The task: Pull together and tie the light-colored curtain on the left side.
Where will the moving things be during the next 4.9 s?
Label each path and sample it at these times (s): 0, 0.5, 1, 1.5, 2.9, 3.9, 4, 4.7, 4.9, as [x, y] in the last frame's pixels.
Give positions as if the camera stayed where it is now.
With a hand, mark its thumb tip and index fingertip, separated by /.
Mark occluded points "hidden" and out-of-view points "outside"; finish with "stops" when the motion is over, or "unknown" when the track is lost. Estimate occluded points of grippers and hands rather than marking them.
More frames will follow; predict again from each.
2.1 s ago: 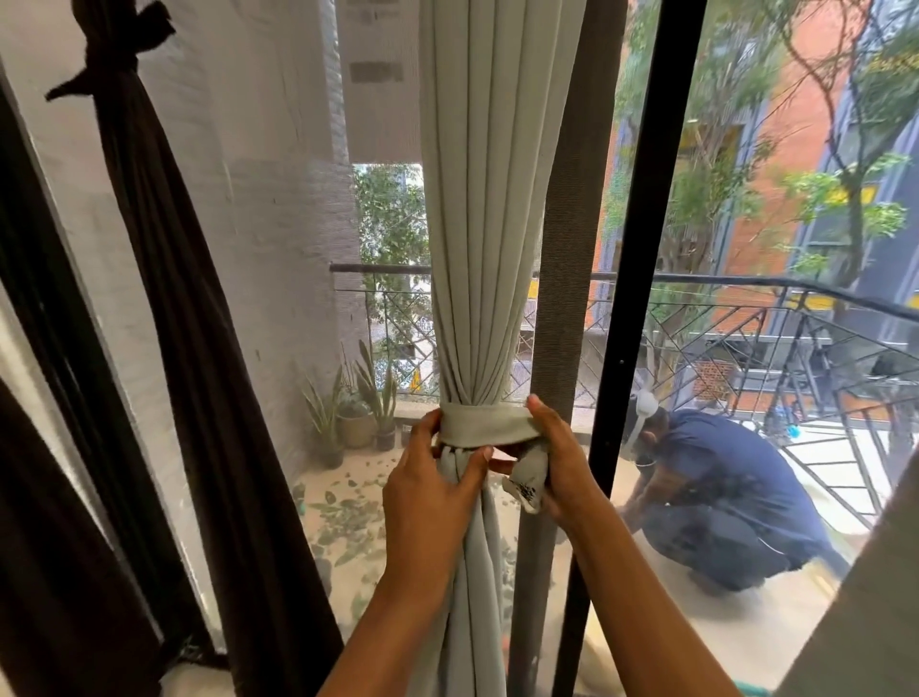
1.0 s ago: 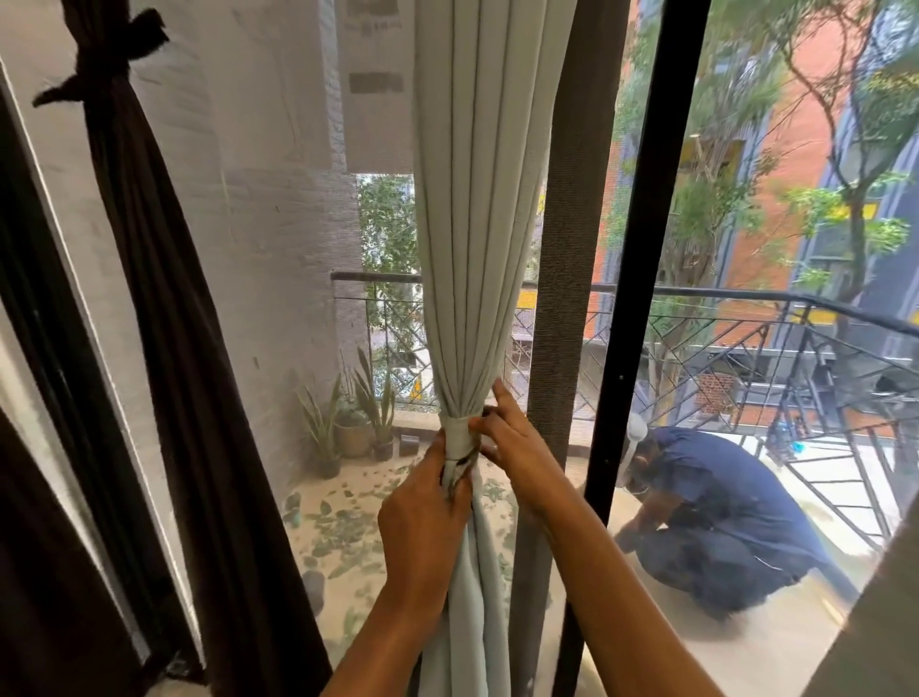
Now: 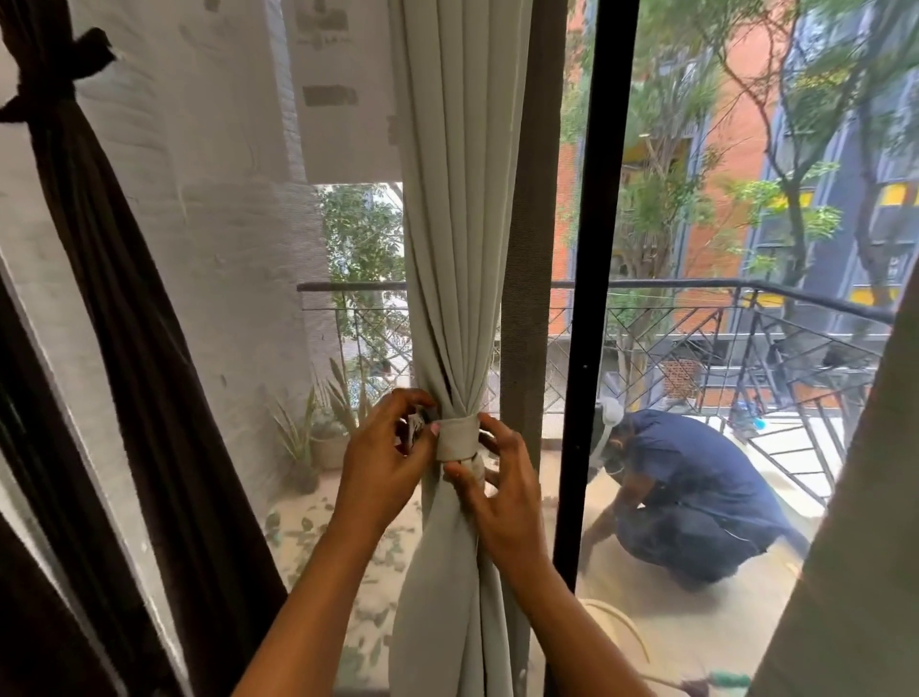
light grey-green curtain: [455, 323] [456, 336] [446, 331] [453, 338] [480, 336] [461, 329] stops
light fabric tieback band: [455, 437] [448, 448] [434, 464] [433, 451] [456, 433] [428, 436] stops
left hand: [438, 423]/[436, 408] [427, 457]/[435, 450] [429, 463]/[451, 446] [412, 463]/[422, 451] [447, 454]/[469, 441] [405, 436]/[419, 423] [404, 436]/[415, 425] [409, 435]/[418, 430] [414, 447]/[421, 441]
right hand: [449, 460]/[477, 411] [450, 482]/[464, 459] [443, 469]/[437, 440] [432, 477]/[433, 447] [463, 459]/[461, 443] [451, 471]/[433, 465] [446, 477]/[432, 474] [435, 471]/[427, 458] [433, 461]/[429, 456]

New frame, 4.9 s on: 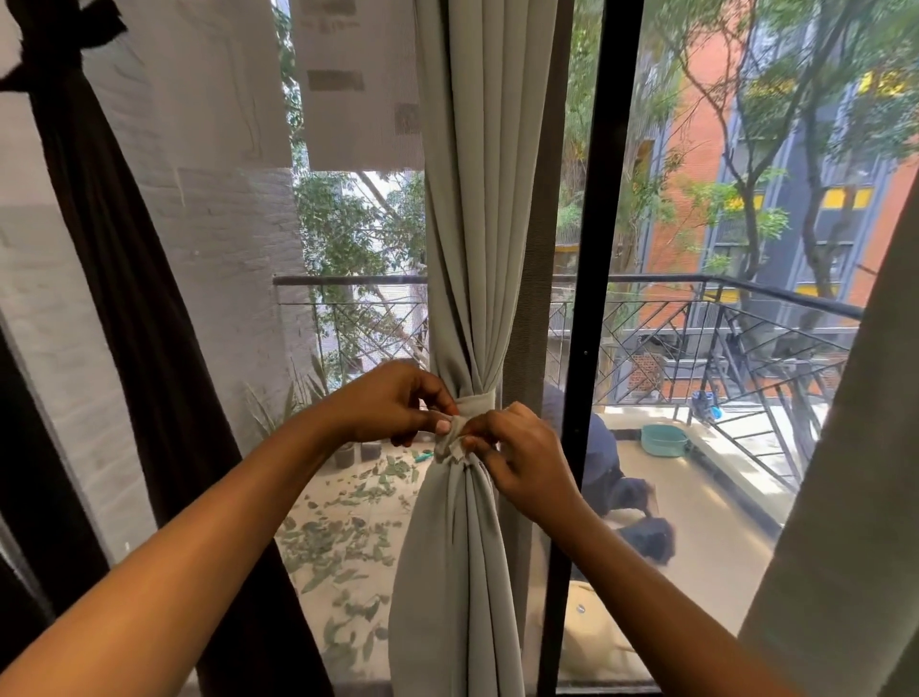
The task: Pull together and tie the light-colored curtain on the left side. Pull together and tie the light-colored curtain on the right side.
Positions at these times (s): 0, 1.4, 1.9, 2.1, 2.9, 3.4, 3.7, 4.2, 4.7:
light grey-green curtain: [472, 316] [497, 315] [492, 322] [499, 321] outside stops
light fabric tieback band: [462, 417] [480, 406] [481, 402] [495, 403] hidden hidden hidden hidden hidden
light grey-green curtain: [850, 474] [850, 474] [850, 474] [850, 474] [850, 474] outside outside outside outside
left hand: [450, 425]/[456, 419] [479, 439]/[478, 439] [472, 424]/[470, 446] [468, 413]/[468, 425] outside outside outside outside outside
right hand: [471, 437]/[467, 433] [483, 420]/[480, 404] [484, 405]/[493, 410] [506, 404]/[499, 398] outside outside outside outside outside

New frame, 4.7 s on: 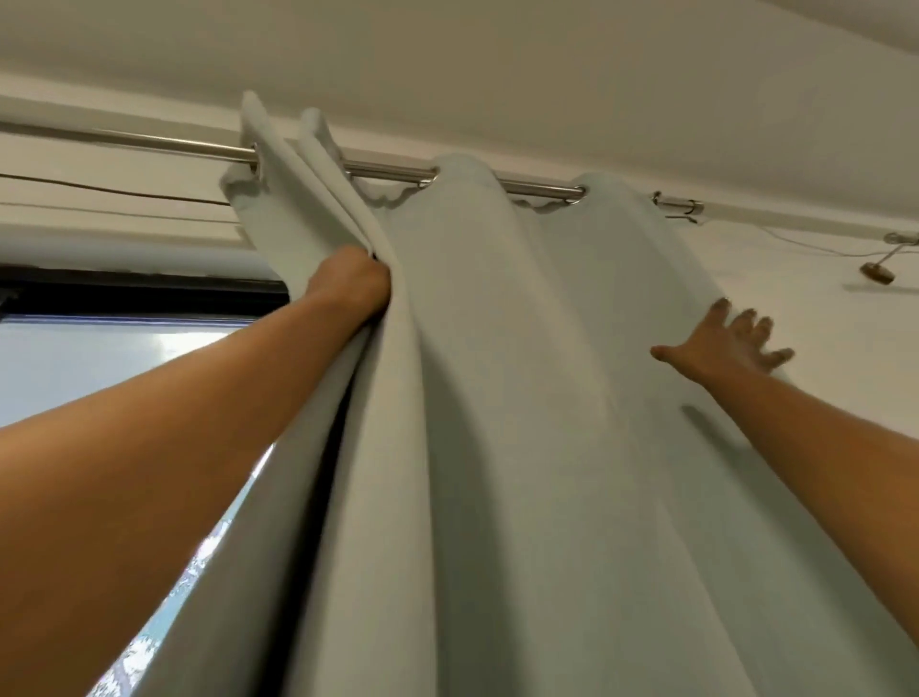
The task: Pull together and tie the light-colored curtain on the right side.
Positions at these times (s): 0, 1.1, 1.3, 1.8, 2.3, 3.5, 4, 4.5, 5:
light grey-green curtain: [524, 453] [242, 448] [226, 449] [364, 439] [439, 450] [408, 683] outside outside outside
left hand: [368, 267]/[366, 271] [91, 217]/[105, 241] [102, 225]/[127, 240] [338, 248]/[252, 195] [473, 260]/[461, 260] unknown
right hand: [655, 349]/[732, 301] [131, 238]/[107, 229] [173, 250]/[171, 248] [407, 305]/[434, 263] [491, 311]/[474, 290] unknown

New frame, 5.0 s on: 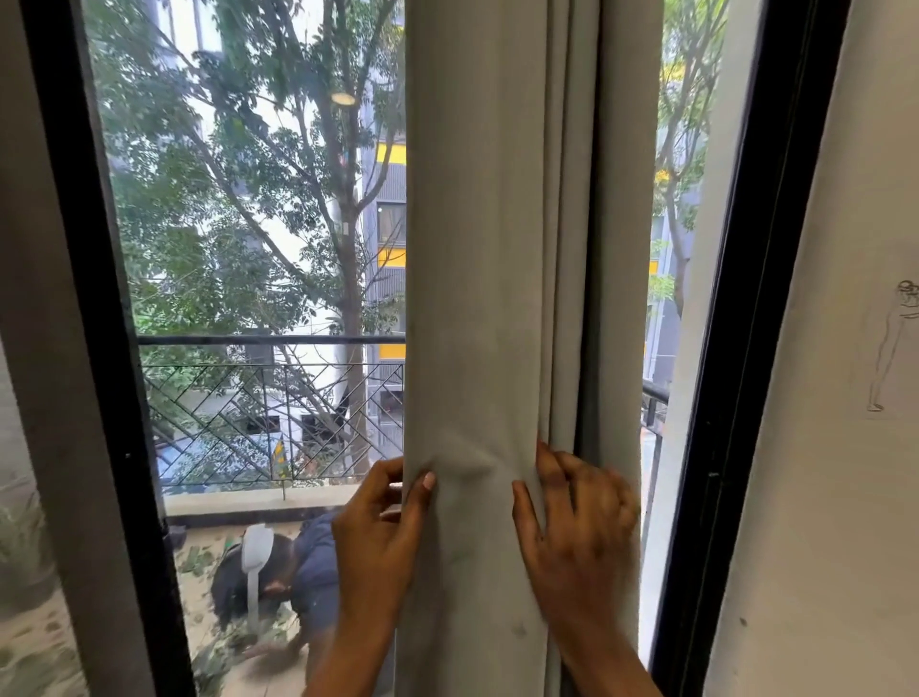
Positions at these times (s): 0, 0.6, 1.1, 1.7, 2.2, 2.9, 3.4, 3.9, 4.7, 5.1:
light grey-green curtain: [520, 345] [547, 431] [581, 420] [550, 372] [569, 359] [556, 475] [567, 506] [541, 474] [579, 493] [563, 485]
left hand: [437, 476]/[432, 476] [474, 552]/[458, 507] [526, 494]/[521, 471] [496, 343]/[484, 339] [518, 319]/[499, 347] [507, 672]/[507, 635] [542, 662]/[528, 628] [512, 611]/[506, 584] [570, 644]/[538, 606] [538, 611]/[528, 593]
right hand: [524, 480]/[540, 442] [509, 550]/[517, 503] [533, 517]/[529, 473] [524, 335]/[544, 287] [579, 360]/[584, 339] [558, 667]/[534, 620] [543, 669]/[531, 631] [546, 576]/[557, 543] [608, 680]/[560, 628] [616, 567]/[660, 519]

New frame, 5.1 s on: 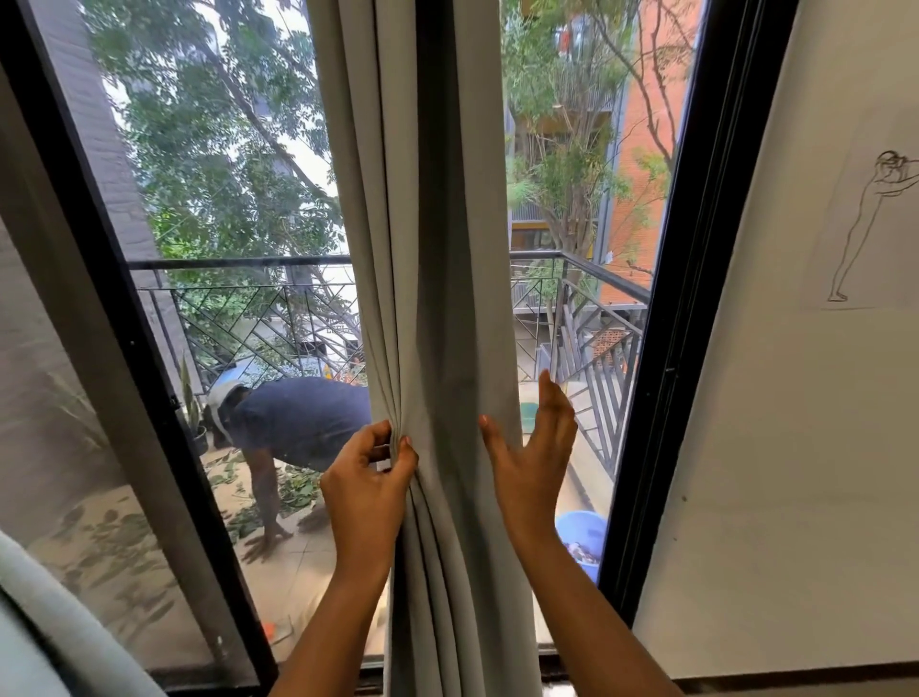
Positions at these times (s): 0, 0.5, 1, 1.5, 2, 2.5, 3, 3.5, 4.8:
light grey-green curtain: [439, 345] [425, 343] [435, 349] [431, 343] [434, 337] [426, 334] [433, 342] [433, 332] [387, 343]
left hand: [407, 438]/[401, 426] [408, 448]/[407, 434] [411, 441]/[406, 429] [418, 425]/[416, 429] [405, 420]/[402, 427] [441, 435]/[428, 427] [443, 433]/[455, 431] [415, 407]/[430, 415] [381, 464]/[378, 444]
right hand: [487, 413]/[532, 377] [422, 462]/[426, 448] [427, 451]/[422, 445] [475, 405]/[474, 397] [488, 392]/[499, 387] [458, 442]/[456, 415] [449, 456]/[464, 414] [452, 436]/[463, 420] [386, 463]/[397, 444]

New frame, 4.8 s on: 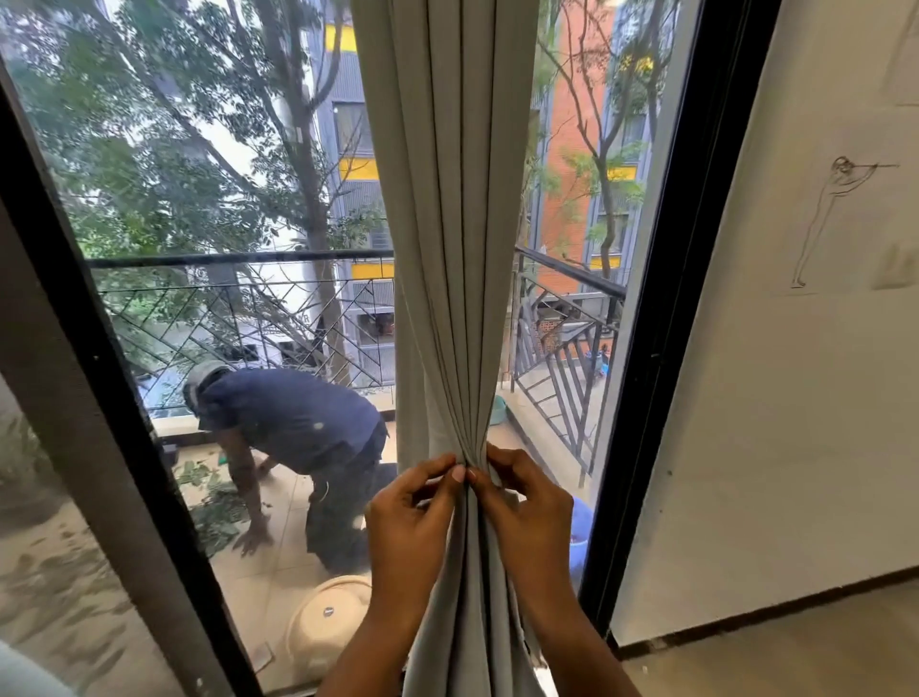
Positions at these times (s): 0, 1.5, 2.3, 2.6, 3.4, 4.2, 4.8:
light grey-green curtain: [454, 345] [446, 338] [440, 352] [443, 362] [485, 354] [483, 343] [478, 347]
left hand: [459, 472]/[457, 452] [431, 481]/[417, 466] [407, 508]/[389, 508] [434, 484]/[433, 478] [427, 463]/[422, 432] [459, 478]/[452, 478] [427, 471]/[417, 475]
right hand: [468, 470]/[473, 450] [458, 474]/[476, 454] [454, 498]/[475, 473] [444, 474]/[455, 462] [497, 464]/[494, 455] [504, 462]/[517, 454] [469, 453]/[499, 435]

